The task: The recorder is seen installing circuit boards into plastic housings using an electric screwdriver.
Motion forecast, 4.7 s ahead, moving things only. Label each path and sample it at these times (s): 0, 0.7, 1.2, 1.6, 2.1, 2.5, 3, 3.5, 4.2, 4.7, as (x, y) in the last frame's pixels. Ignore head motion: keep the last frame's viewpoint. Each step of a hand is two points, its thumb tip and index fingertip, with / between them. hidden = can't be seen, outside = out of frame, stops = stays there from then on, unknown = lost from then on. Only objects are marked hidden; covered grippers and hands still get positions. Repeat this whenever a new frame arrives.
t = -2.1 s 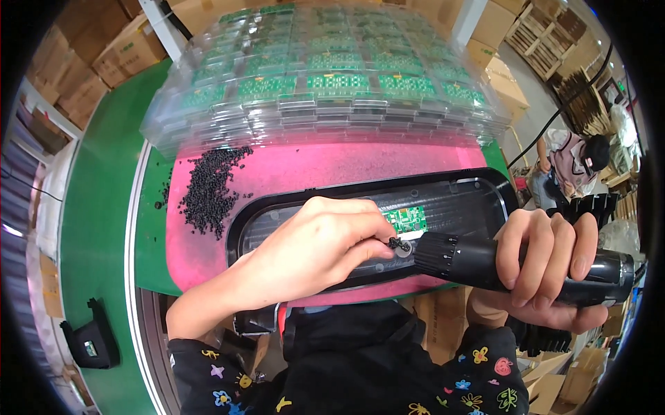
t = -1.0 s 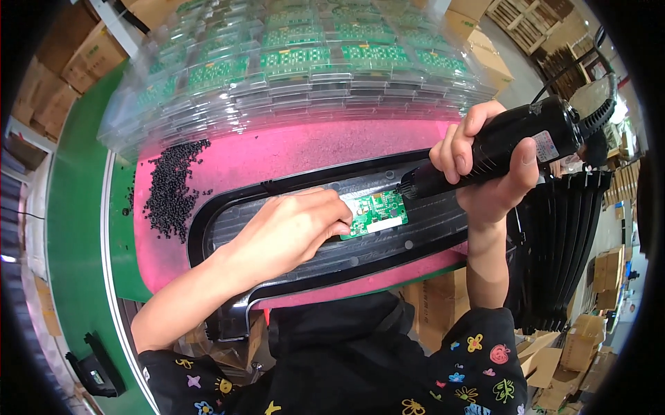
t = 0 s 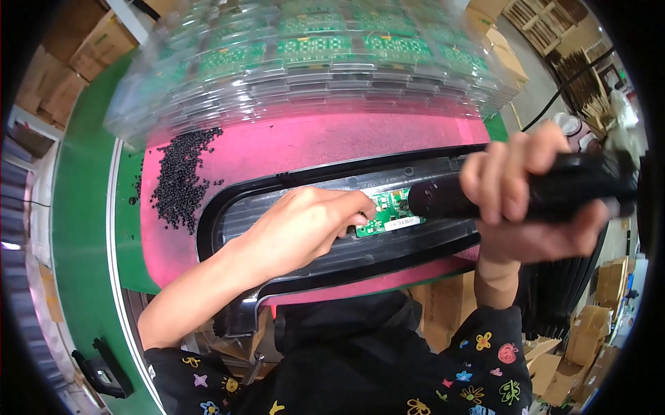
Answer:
black electric screwdriver: (519, 193) (515, 227) (482, 152) (469, 129) (468, 134) (470, 136) (456, 111) (507, 196) (488, 210) (467, 209)
left hand: (355, 221)/(362, 214) (362, 233)/(360, 218) (340, 231)/(342, 225) (336, 214)/(334, 202) (339, 208)/(323, 209) (332, 204)/(331, 197) (318, 209)/(326, 197) (355, 212)/(353, 201) (348, 195)/(356, 179) (344, 210)/(361, 185)
right hand: (604, 220)/(534, 157) (599, 307)/(547, 203) (547, 172)/(436, 132) (483, 148)/(392, 123) (516, 134)/(406, 114) (532, 142)/(411, 115) (423, 153)/(371, 137) (621, 252)/(545, 159) (559, 259)/(454, 185) (471, 318)/(395, 215)

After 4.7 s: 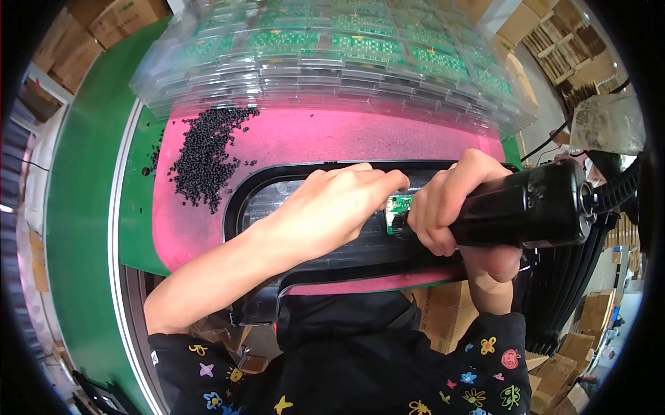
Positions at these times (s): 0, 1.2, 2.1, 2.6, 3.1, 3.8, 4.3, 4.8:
black electric screwdriver: (501, 211) (547, 214) (492, 134) stops
black plastic housing with circuit board: (384, 226) (384, 226) (384, 226) (401, 235) (404, 236) (62, 297) stops
left hand: (378, 206)/(397, 184) (370, 215)/(377, 185) (224, 221)/(209, 237) (263, 284)/(249, 296) (265, 305)/(273, 290) (73, 298)/(68, 275) (70, 264)/(75, 245) (93, 263)/(107, 183)
right hand: (532, 280)/(454, 207) (589, 235)/(539, 189) (549, 134)/(531, 121) unknown

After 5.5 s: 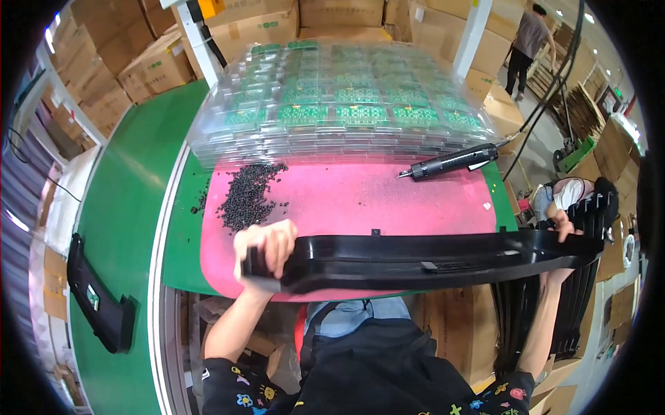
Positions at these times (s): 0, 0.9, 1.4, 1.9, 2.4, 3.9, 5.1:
black plastic housing: (421, 259) (385, 247) (372, 258) (380, 251) stops
green circuit board: (302, 46) (302, 46) (309, 54) (304, 105) (405, 177) (392, 231) (397, 211)
left hand: (243, 233)/(264, 261) (341, 221)/(334, 210) (325, 225)/(326, 218) (309, 154)/(286, 112) (363, 192)/(394, 162) (364, 252)/(367, 217) (375, 217)/(376, 206)
right hand: (578, 237)/(563, 219) (335, 60)/(327, 38) (307, 49)/(309, 41) (315, 105)/(301, 100) (436, 189)/(434, 148) (486, 172)/(492, 145) (488, 134)/(461, 128)

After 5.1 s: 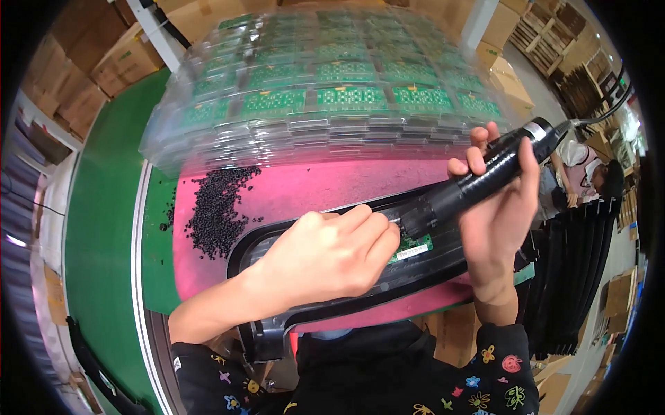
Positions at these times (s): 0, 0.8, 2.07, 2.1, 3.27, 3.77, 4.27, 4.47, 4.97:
black electric screwdriver: (480, 181) (508, 249) (511, 184) (510, 184) (455, 132) hidden hidden hidden (492, 181)
left hand: (377, 244)/(379, 232) (389, 264)/(384, 247) (362, 269)/(370, 257) (362, 269)/(370, 257) (340, 226)/(323, 235) (296, 274)/(308, 272) (345, 255)/(353, 253) (271, 278)/(289, 285) (319, 224)/(318, 206)
right hand: (531, 141)/(496, 126) (591, 272)/(564, 223) (541, 194)/(484, 166) (539, 194)/(484, 166) (475, 155)/(454, 139) unknown

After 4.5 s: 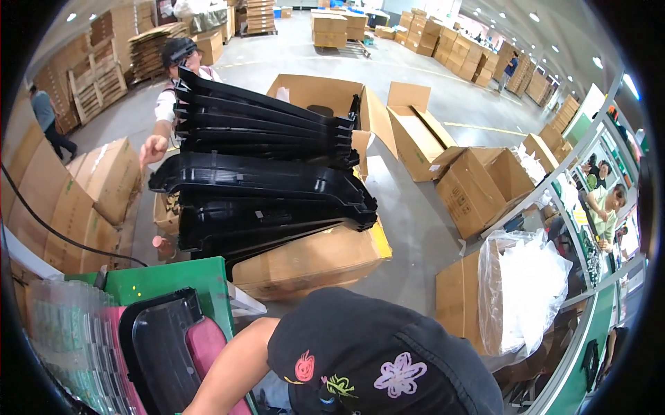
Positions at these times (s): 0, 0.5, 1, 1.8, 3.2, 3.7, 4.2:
black electric screwdriver: hidden (119, 405) outside outside hidden hidden hidden

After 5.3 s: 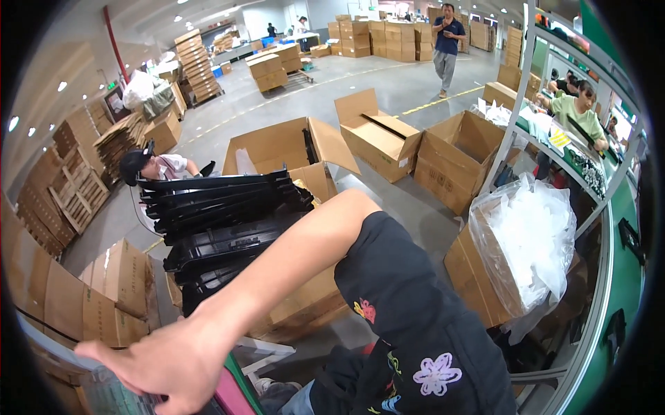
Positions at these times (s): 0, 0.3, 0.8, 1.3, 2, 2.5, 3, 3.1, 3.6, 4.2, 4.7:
right hand: (172, 403)/(88, 340) (157, 344)/(110, 284) (322, 6)/(328, 6) outside unknown

